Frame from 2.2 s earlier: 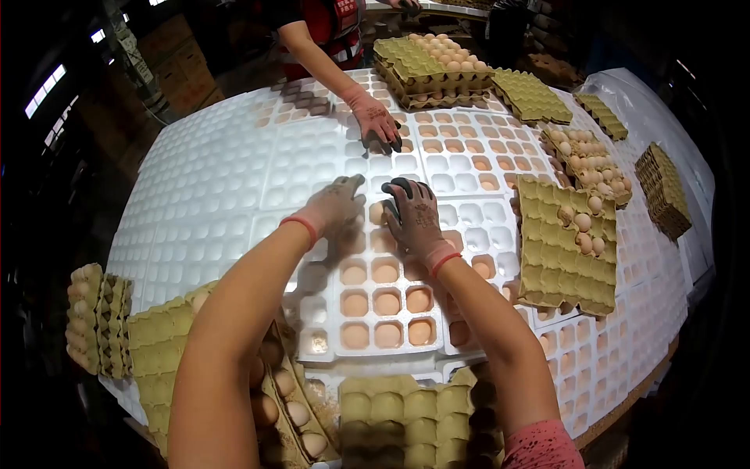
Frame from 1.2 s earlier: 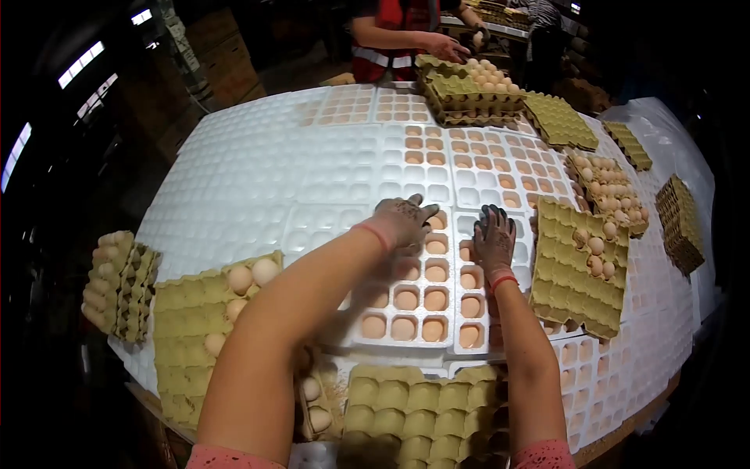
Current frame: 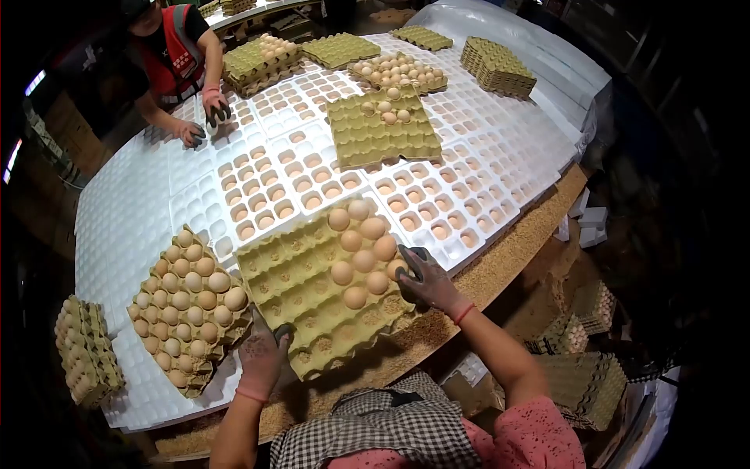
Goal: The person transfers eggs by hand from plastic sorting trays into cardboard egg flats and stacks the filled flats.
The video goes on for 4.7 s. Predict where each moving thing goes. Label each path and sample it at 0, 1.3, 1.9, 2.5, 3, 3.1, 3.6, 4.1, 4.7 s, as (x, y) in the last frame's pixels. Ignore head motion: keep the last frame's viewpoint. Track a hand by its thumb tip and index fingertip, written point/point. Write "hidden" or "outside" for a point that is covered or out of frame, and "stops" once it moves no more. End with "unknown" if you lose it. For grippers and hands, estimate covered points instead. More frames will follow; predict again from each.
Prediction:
cardboard flat with a few eggs: (383, 129) (383, 129) (383, 129) (383, 129) (383, 129) (383, 129) (383, 129) (383, 129) (461, 162)
handful of eggs: (387, 277) (456, 239) (470, 233) (428, 251) (428, 251) (428, 251) hidden hidden hidden
handful of eggs: (366, 219) (366, 219) (366, 219) (354, 208) (344, 211) (327, 145) hidden hidden hidden
handful of eggs: (345, 230) (345, 230) (345, 230) (306, 214) (331, 252) (303, 187) (278, 129) hidden hidden
left hand: (279, 337)/(254, 323) (403, 259)/(399, 238) (431, 236)/(427, 215) (308, 200)/(311, 199) (325, 243)/(328, 221) (304, 191)/(299, 168) (290, 131)/(282, 125) (291, 154)/(288, 145) (423, 188)/(414, 169)
right hand: (401, 272)/(406, 242) (450, 237)/(451, 222) (474, 226)/(472, 210) (366, 213)/(354, 185) (351, 210)/(337, 193) (333, 159)/(326, 141) (317, 149)/(316, 141) (362, 100)/(367, 80) (504, 148)/(502, 144)

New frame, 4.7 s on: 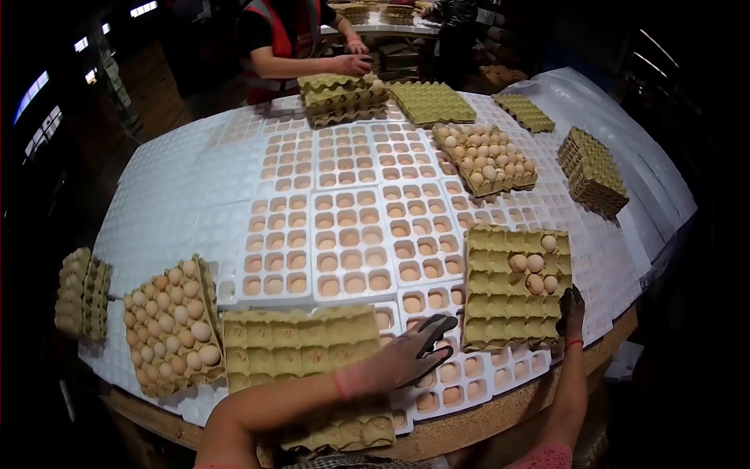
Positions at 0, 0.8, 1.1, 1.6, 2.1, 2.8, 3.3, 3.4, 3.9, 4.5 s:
green cardboard egg flat: (307, 369) (310, 378) (315, 378) (379, 203) (385, 214) stops
cardboard flat of eggs: (173, 325) (173, 325) (173, 325) (173, 325) (171, 329) (123, 266) (124, 277) (132, 306) (198, 369) (198, 369)
handful of eggs: hidden hidden hidden hidden hidden hidden hidden hidden (234, 426) (221, 414)
left hand: (437, 350)/(442, 318) (245, 426)/(244, 410) (242, 420)/(248, 407) (161, 369)/(158, 337) (127, 353)/(138, 343) (90, 276)/(97, 269) (91, 295)/(94, 284) (95, 320)/(97, 308) (149, 389)/(143, 370) (198, 435)/(190, 414)
right hand: (568, 288)/(567, 281) (398, 383)/(403, 366) (386, 422)/(394, 398) (445, 235)/(453, 218) (193, 323)/(197, 309) (122, 260)/(134, 260) (131, 282)/(149, 274) (138, 319)/(156, 307) (264, 429)/(259, 405) (228, 430)/(210, 414)

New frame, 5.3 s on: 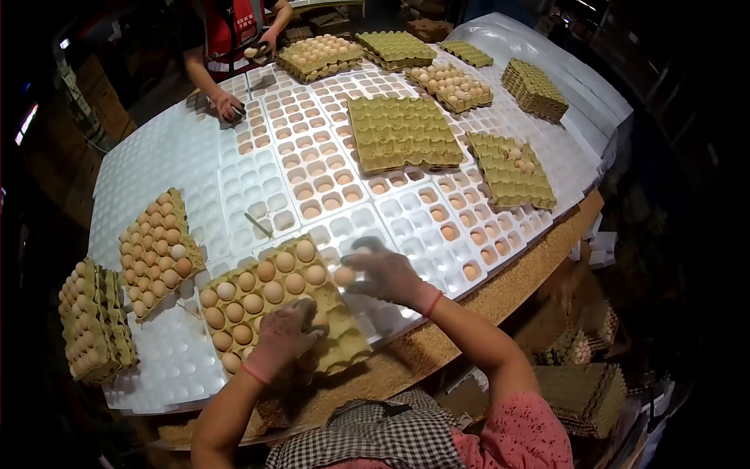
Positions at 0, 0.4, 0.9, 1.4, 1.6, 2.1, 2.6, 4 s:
handful of eggs: (349, 270) (427, 197) (396, 208) hidden hidden hidden hidden hidden
handful of eggs: hidden hidden hidden (320, 247) (301, 240) (263, 227) (273, 206) (251, 227)
handful of eggs: hidden hidden hidden (231, 254) (232, 247) (235, 232) (256, 229) (226, 238)
left hand: (324, 332)/(315, 308) (401, 213)/(397, 204) (265, 218)/(250, 193) (251, 259)/(244, 237) (268, 279)/(265, 256) (234, 219)/(232, 207) (255, 233)/(247, 221) (228, 314)/(231, 287)
right hand: (355, 279)/(352, 262) (419, 197)/(418, 187) (317, 244)/(306, 224) (314, 270)/(305, 244) (299, 278)/(296, 268) (261, 223)/(265, 209) (265, 206)/(263, 190) (251, 285)/(250, 274)

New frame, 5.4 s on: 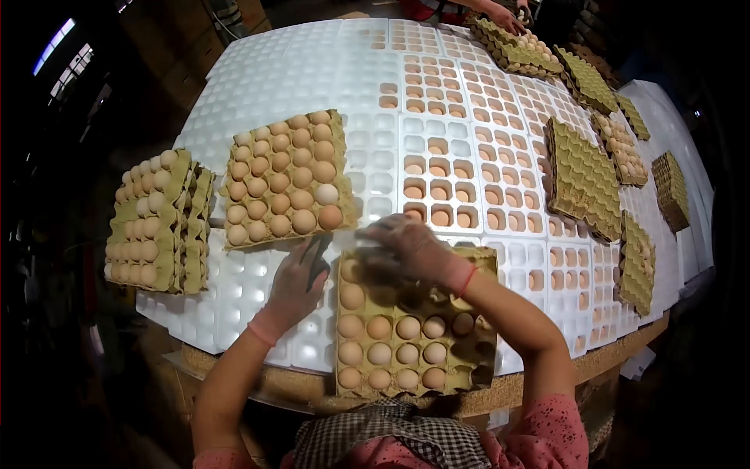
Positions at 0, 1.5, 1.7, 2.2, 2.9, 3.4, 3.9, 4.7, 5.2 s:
handful of eggs: (350, 311) (357, 146) (384, 156) (397, 159) hidden hidden hidden hidden hidden
handful of eggs: hidden (445, 324) (445, 324) (442, 324) (471, 320) (478, 184) (458, 124) hidden hidden
handful of eggs: hidden (351, 352) (351, 352) (351, 352) (343, 358) (389, 316) (392, 90) hidden hidden
handful of eggs: hidden hidden hidden hidden (422, 379) (422, 379) (422, 377) (421, 375) (480, 352)
left hand: (322, 273)/(318, 235) (361, 163)/(357, 134) (387, 153)/(382, 139) (368, 238)/(371, 192) (345, 372)/(350, 347) (393, 317)/(402, 290) (408, 106)/(400, 93) (349, 400)/(356, 374) (375, 402)/(396, 384)
right hand: (371, 253)/(364, 230) (380, 125)/(380, 123) (399, 122)/(402, 117) (454, 306)/(442, 283) (461, 347)/(460, 311) (484, 196)/(486, 178) (454, 129)/(456, 119) (438, 395)/(434, 381) (484, 383)/(504, 352)

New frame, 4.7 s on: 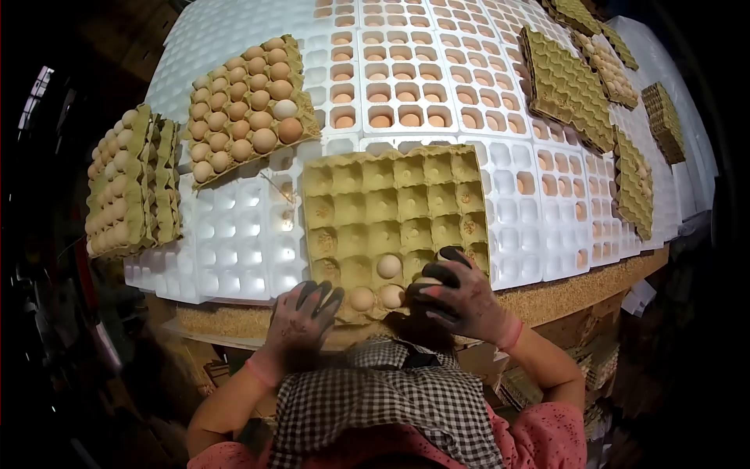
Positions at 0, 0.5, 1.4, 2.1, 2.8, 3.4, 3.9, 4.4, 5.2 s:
green cardboard egg flat: (567, 88) (567, 88) (567, 88) (567, 88) (568, 125) (525, 95) (498, 77) hidden hidden
cardboard flat of eggs: (396, 232) (396, 232) (396, 232) (387, 230) (576, 80) (521, 45) (496, 44) stops
cardboard flat of eggs: (246, 110) (246, 110) (246, 110) (246, 110) (246, 110) (246, 110) (252, 109) (238, 110) (323, 232)
handful of eggs: (410, 293) (474, 265) (477, 239) (480, 229) hidden hidden hidden hidden hidden
left hand: (331, 327)/(333, 294) (358, 325)/(377, 300) (524, 120)/(511, 104) (315, 271)/(304, 249) (562, 68)/(544, 45) (481, 18)/(461, 11) (184, 147)/(188, 143) (164, 141)/(186, 124) (311, 356)/(321, 334)
right hand: (427, 311)/(420, 292) (479, 293)/(497, 255) (504, 253)/(507, 231) (637, 185)/(649, 183) (627, 132)/(628, 122) (588, 92)/(587, 83) (331, 68)/(328, 65) (292, 64)/(299, 76) (372, 311)/(365, 280)

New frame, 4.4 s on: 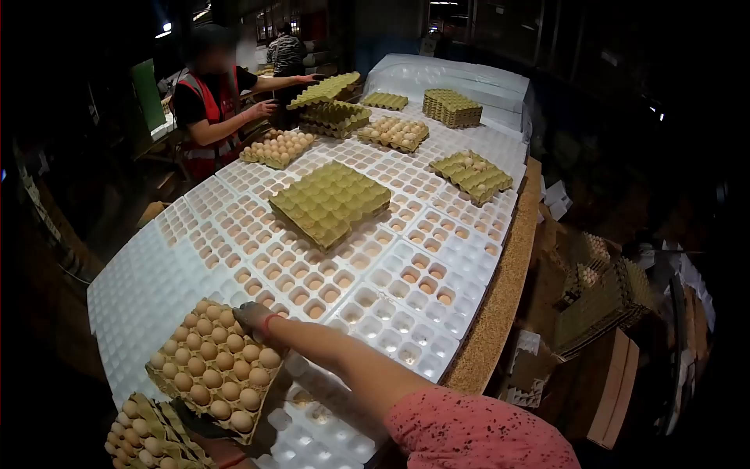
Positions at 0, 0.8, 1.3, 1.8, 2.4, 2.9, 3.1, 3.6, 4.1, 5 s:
cardboard flat of eggs: (217, 367) (350, 398) stops
left hand: (189, 410)/(196, 391) (427, 445)/(416, 432) (421, 406)/(407, 391) (414, 389)/(394, 374) (395, 261)/(381, 256) (333, 344)/(316, 319) (346, 354)/(335, 331) (352, 345)/(343, 347) (371, 360)/(360, 339) (306, 361)/(293, 346)
right hand: (233, 312)/(240, 319) (424, 392)/(403, 383) (425, 373)/(409, 357) (403, 335)/(392, 327) (396, 243)/(390, 236) (361, 313)/(342, 303) (373, 338)/(358, 319) (386, 332)/(365, 322) (396, 333)/(383, 317) (408, 306)/(396, 301)

